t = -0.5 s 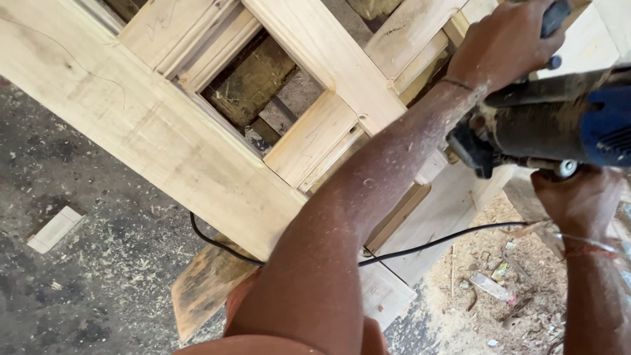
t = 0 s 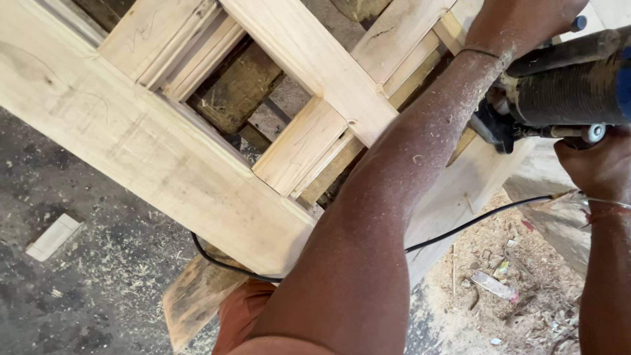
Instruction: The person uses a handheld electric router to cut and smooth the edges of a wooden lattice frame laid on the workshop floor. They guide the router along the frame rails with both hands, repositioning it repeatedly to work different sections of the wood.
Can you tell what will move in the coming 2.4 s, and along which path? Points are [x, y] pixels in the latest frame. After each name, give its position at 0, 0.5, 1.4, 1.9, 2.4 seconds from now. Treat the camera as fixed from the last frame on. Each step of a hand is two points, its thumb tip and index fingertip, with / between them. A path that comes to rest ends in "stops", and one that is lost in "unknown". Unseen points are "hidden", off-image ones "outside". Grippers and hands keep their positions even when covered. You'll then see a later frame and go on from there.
blue and black electric router: [596, 91] [566, 104] [541, 124] [520, 132] [502, 150]
right hand: [554, 142]/[570, 129] [544, 151]/[557, 143] [520, 165]/[540, 154] [505, 174]/[527, 159] [485, 190]/[507, 168]

